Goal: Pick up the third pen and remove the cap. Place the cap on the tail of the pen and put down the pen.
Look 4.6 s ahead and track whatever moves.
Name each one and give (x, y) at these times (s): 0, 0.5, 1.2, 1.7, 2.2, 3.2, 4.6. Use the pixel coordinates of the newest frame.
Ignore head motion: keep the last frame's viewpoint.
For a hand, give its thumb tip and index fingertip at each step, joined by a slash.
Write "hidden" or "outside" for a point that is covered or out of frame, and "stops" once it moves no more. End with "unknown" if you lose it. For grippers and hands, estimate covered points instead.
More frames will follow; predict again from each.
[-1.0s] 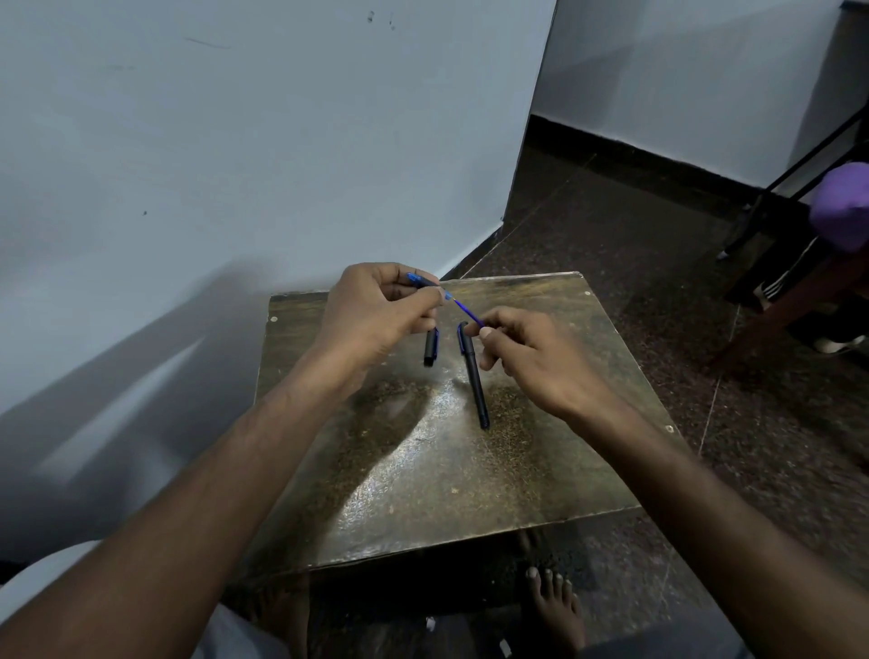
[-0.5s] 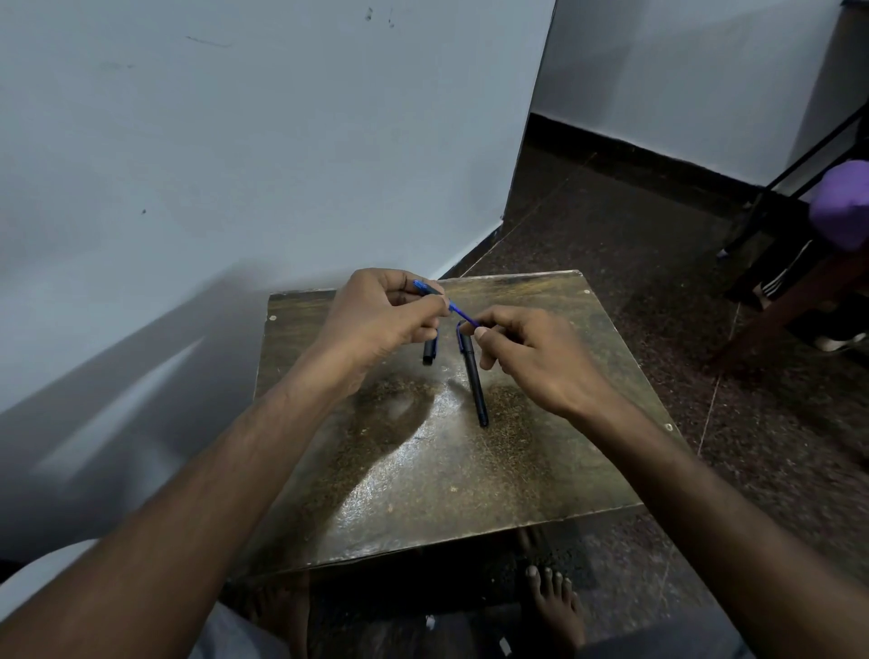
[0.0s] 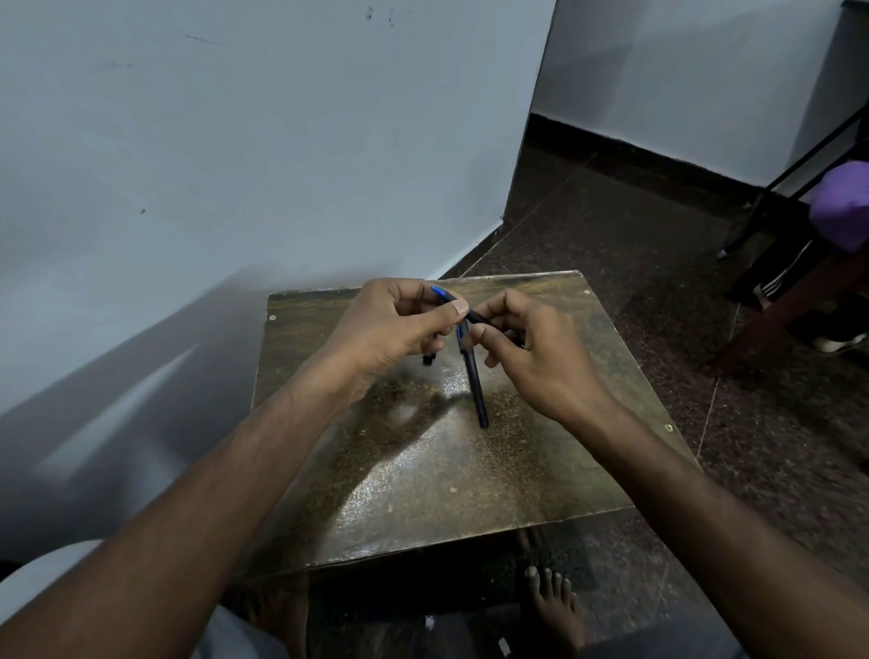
black pen with blue tip: (478, 319) (473, 313) (470, 323) (480, 332) (476, 321) (478, 354) (468, 349)
black pen cap with blue clip: (428, 356) (428, 356) (428, 356) (428, 356) (428, 356) (428, 356) (424, 287)
left hand: (463, 308)/(461, 307) (461, 294)/(464, 296) (459, 295)/(464, 306) (461, 300)/(466, 292) (457, 298)/(467, 292) (456, 286)/(475, 297) (434, 283)/(414, 264)
right hand: (478, 326)/(473, 325) (481, 310)/(472, 328) (476, 323)/(471, 334) (487, 309)/(463, 338) (473, 317)/(470, 329) (466, 330)/(450, 352) (461, 343)/(462, 368)

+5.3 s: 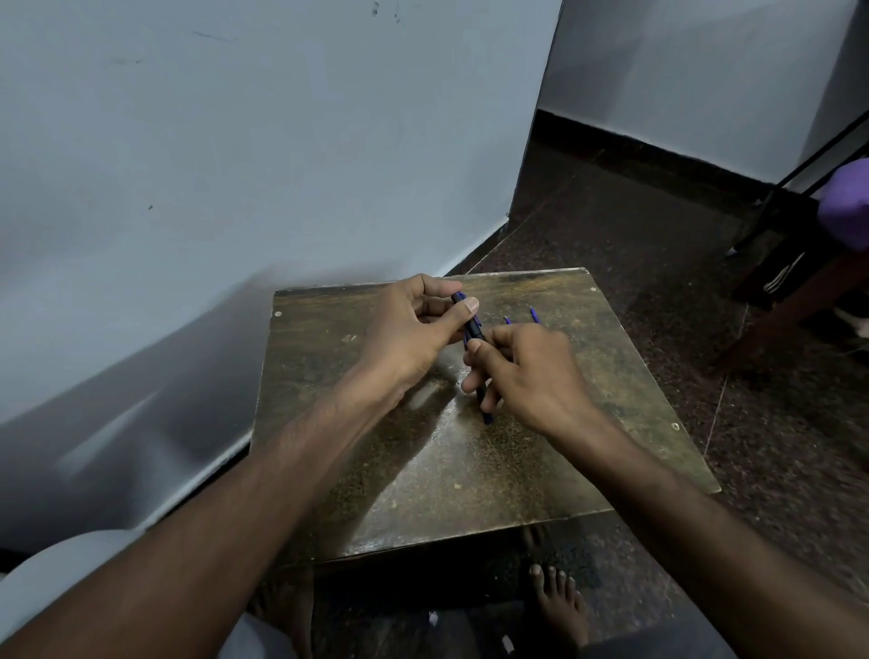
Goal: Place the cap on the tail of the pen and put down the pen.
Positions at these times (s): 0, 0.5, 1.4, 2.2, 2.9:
black pen with blue tip: (478, 347) (472, 347) (439, 378) stops
black pen cap with blue clip: (464, 310) (460, 296) (435, 335) stops
black capped pen: (481, 389) (477, 378) (472, 365) (457, 374) (456, 375)
blue ink refill: (506, 321) (506, 321) (506, 321) (506, 321) (517, 359)
left hand: (473, 304)/(462, 295) (463, 306)/(462, 277) (448, 344)/(440, 308) (450, 343)/(425, 313) (466, 354)/(430, 315)
right hand: (474, 339)/(470, 366) (455, 338)/(464, 355) (474, 368)/(482, 372) (453, 369)/(462, 358) (518, 357)/(523, 364)

